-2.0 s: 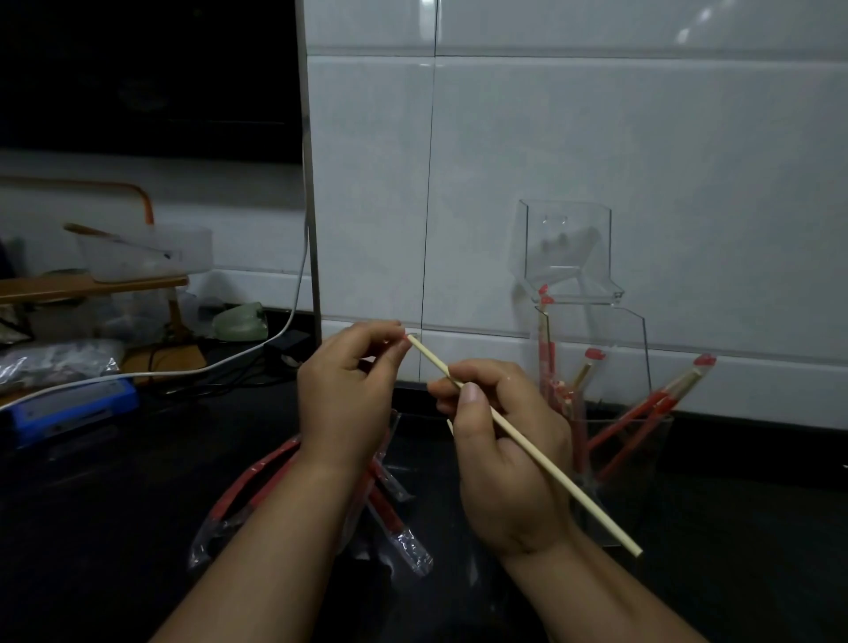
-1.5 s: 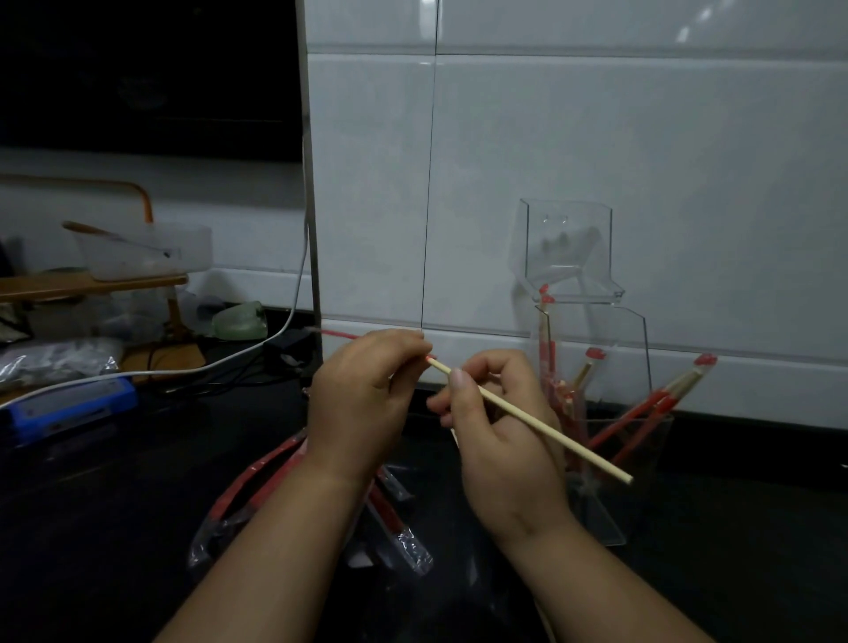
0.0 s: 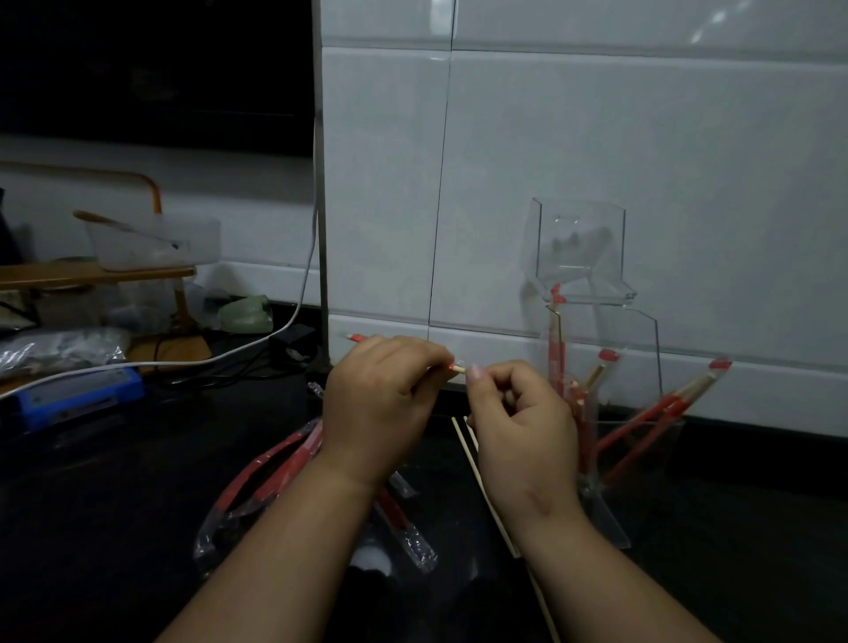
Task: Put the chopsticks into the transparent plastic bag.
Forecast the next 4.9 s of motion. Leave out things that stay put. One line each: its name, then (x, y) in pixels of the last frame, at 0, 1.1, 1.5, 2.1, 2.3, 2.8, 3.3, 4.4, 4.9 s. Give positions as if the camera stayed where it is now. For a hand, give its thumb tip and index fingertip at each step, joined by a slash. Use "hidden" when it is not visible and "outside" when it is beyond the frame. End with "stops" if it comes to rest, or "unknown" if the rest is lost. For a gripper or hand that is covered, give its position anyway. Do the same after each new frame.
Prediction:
wooden chopstick: (431, 361) (382, 357) (380, 377) (388, 384) (409, 344) (588, 214) (605, 297) hidden hidden
red and clear plastic sleeve: (398, 350) (382, 357) (380, 377) (388, 384) (409, 344) (588, 214) (605, 297) hidden hidden
red and clear plastic sleeve: (401, 444) (401, 444) (401, 444) (401, 444) (401, 444) (401, 444) (401, 444) (411, 459) (370, 388)
left hand: (448, 360)/(444, 357) (306, 294)/(292, 297) (310, 313)/(316, 309) (347, 317)/(347, 314) (312, 304)/(341, 308) (451, 354)/(453, 354) (446, 361)/(452, 367) (408, 440)/(428, 428) (407, 396)/(420, 397)
right hand: (475, 367)/(474, 400) (442, 396)/(444, 358) (436, 408)/(432, 424) (410, 416)/(405, 423) (429, 386)/(424, 385) (553, 295)/(550, 282) (623, 282)/(631, 258) (475, 455)/(462, 440) (469, 466)/(460, 437)

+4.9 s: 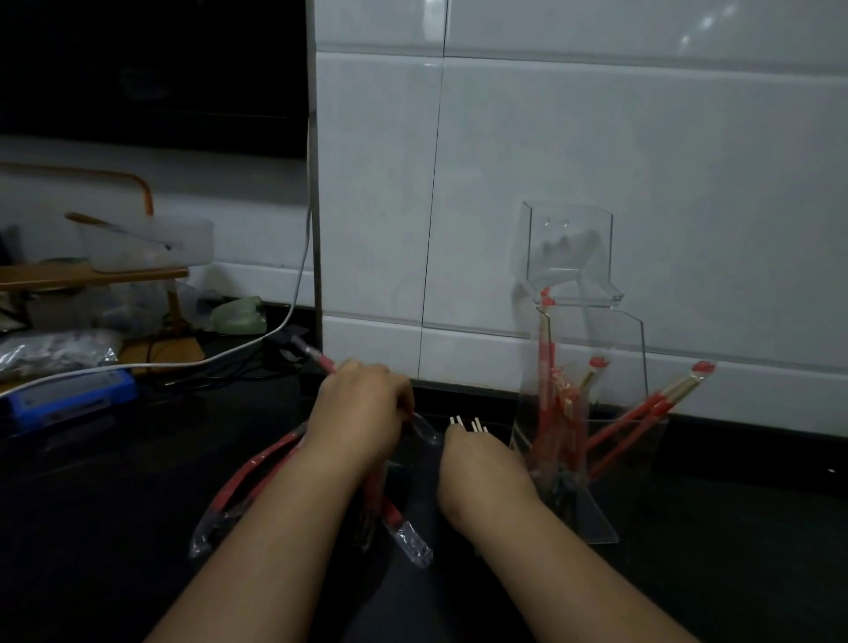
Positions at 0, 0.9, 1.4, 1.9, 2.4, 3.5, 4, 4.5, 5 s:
wooden chopstick: hidden (446, 411) (461, 399) (466, 397) (459, 406) (519, 391) (519, 401) (523, 399) (464, 368)
red and clear plastic sleeve: (364, 388) (352, 358) (361, 372) (364, 380) (378, 358) (391, 355) (397, 353) (404, 352) (408, 361)
left hand: (400, 397)/(414, 397) (291, 336)/(292, 316) (305, 359)/(301, 333) (321, 339)/(322, 315) (331, 355)/(308, 312) (396, 346)/(398, 343) (396, 348)/(398, 342) (398, 351)/(400, 345) (413, 366)/(415, 350)
right hand: (462, 465)/(453, 437) (439, 413)/(433, 407) (430, 399)/(449, 388) (444, 391)/(456, 393) (435, 403)/(443, 394) (508, 361)/(471, 355) (509, 367)/(460, 381) (513, 366)/(467, 376) (498, 360)/(476, 356)

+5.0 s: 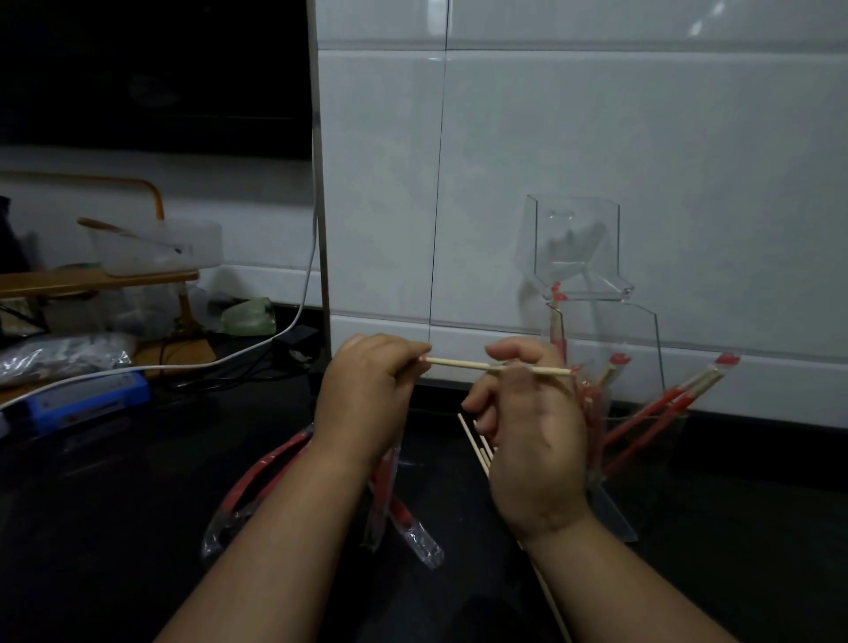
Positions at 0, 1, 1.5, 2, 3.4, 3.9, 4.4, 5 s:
wooden chopstick: (470, 365) (430, 368) (382, 367) (393, 384) (460, 497) (437, 516) stops
red and clear plastic sleeve: (413, 358) (403, 355) (382, 367) (393, 384) (460, 497) (437, 516) stops
red and clear plastic sleeve: (384, 481) (384, 481) (384, 481) (384, 481) (384, 481) (376, 474) (380, 446) (388, 420)
left hand: (421, 364)/(423, 348) (440, 364)/(446, 349) (326, 301)/(304, 285) (353, 316)/(359, 315) (411, 416)/(404, 404) (366, 438)/(391, 424) (385, 409)/(392, 377) (402, 386)/(410, 387)
right hand: (506, 356)/(483, 353) (456, 373)/(461, 385) (465, 382)/(455, 367) (416, 427)/(420, 430) (451, 462)/(456, 465) (421, 495)/(421, 498) (484, 469)/(475, 449) (475, 479)/(478, 458)

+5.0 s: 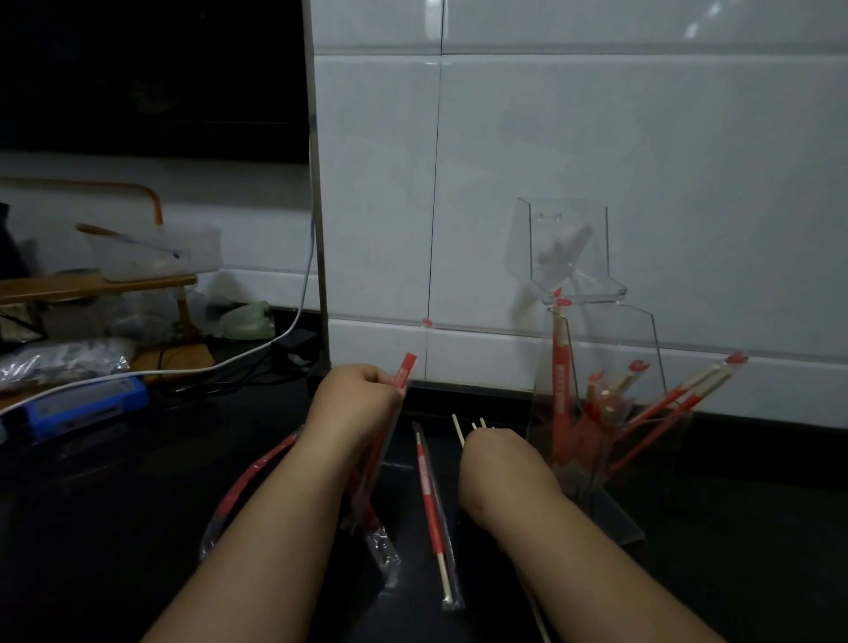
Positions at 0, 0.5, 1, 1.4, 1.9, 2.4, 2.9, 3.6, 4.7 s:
wooden chopstick: hidden (454, 451) (467, 474) (454, 465) (474, 393) (477, 400) (474, 398) (506, 388) (473, 359)
red and clear plastic sleeve: (384, 424) (387, 422) (385, 402) (385, 406) (388, 383) (407, 389) (372, 388) (364, 316) (332, 326)
left hand: (400, 389)/(408, 391) (404, 382)/(410, 392) (396, 365)/(401, 375) (396, 363)/(403, 374) (389, 348)/(395, 356) (407, 342)/(412, 345) (354, 310)/(349, 298) (375, 314)/(372, 306) (395, 341)/(392, 327)
right hand: (474, 482)/(477, 461) (477, 471)/(474, 465) (459, 449)/(462, 436) (449, 435)/(433, 444) (453, 378)/(445, 392) (433, 424)/(451, 419) (439, 386)/(429, 403) (497, 373)/(478, 366) (570, 363)/(505, 356)

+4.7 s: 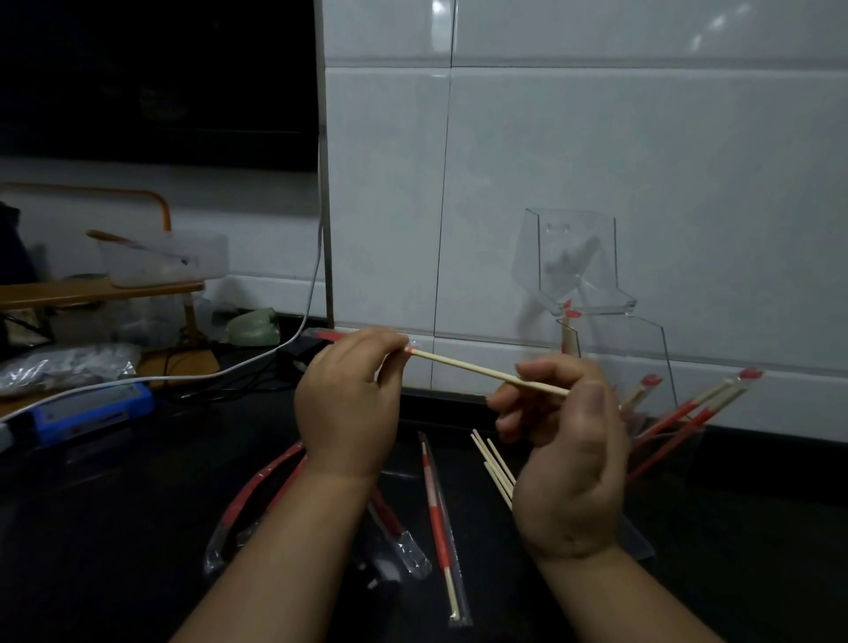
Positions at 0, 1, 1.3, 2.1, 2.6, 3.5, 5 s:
wooden chopstick: (439, 526) (439, 526) (439, 526) (439, 526) (439, 526) (458, 522) (720, 191)
red and clear plastic sleeve: (439, 526) (439, 526) (439, 526) (439, 526) (439, 526) (458, 522) (720, 191)
wooden chopstick: (484, 371) (423, 362) (416, 372) (398, 396) (407, 402) (464, 518) (706, 188)
red and clear plastic sleeve: (344, 338) (397, 353) (371, 362) (398, 396) (407, 402) (464, 518) (706, 188)
left hand: (402, 351)/(400, 337) (454, 363)/(452, 360) (392, 331)/(389, 298) (337, 327)/(328, 313) (352, 329)/(336, 307) (366, 346)/(371, 337) (482, 392)/(490, 380)
right hand: (582, 377)/(516, 368) (473, 377)/(483, 386) (480, 384)/(481, 390) (427, 436)/(440, 441) (424, 440)/(431, 439) (437, 495)/(460, 494) (628, 254)/(624, 262)

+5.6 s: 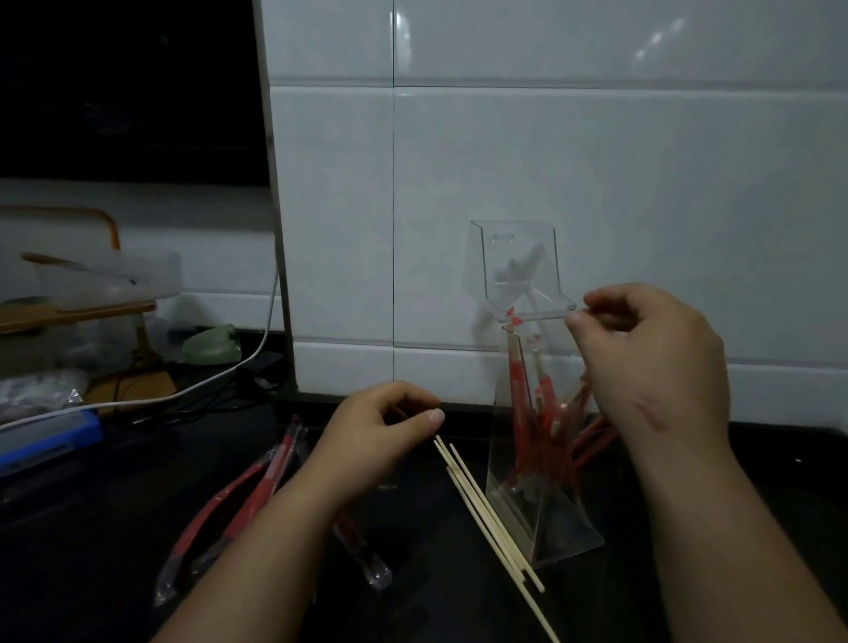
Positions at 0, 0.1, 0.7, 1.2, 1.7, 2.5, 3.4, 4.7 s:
wooden chopstick: hidden hidden hidden hidden hidden (437, 465) (412, 468) (517, 437)
red and clear plastic sleeve: (347, 530) (347, 530) (347, 530) (347, 530) (353, 502) (364, 455) (380, 434) (363, 424)
left hand: (438, 413)/(443, 403) (430, 406)/(434, 403) (346, 439)/(346, 427) (330, 471)/(320, 447) (352, 438)/(345, 436) (379, 401)/(370, 361) (360, 353)/(373, 342) (383, 370)/(386, 363)
right hand: (576, 299)/(582, 290) (594, 290)/(602, 271) (426, 403)/(416, 400) (461, 492)/(452, 484) (460, 482)/(452, 467) (433, 415)/(409, 395) (386, 455)/(410, 451) (456, 385)/(449, 392)

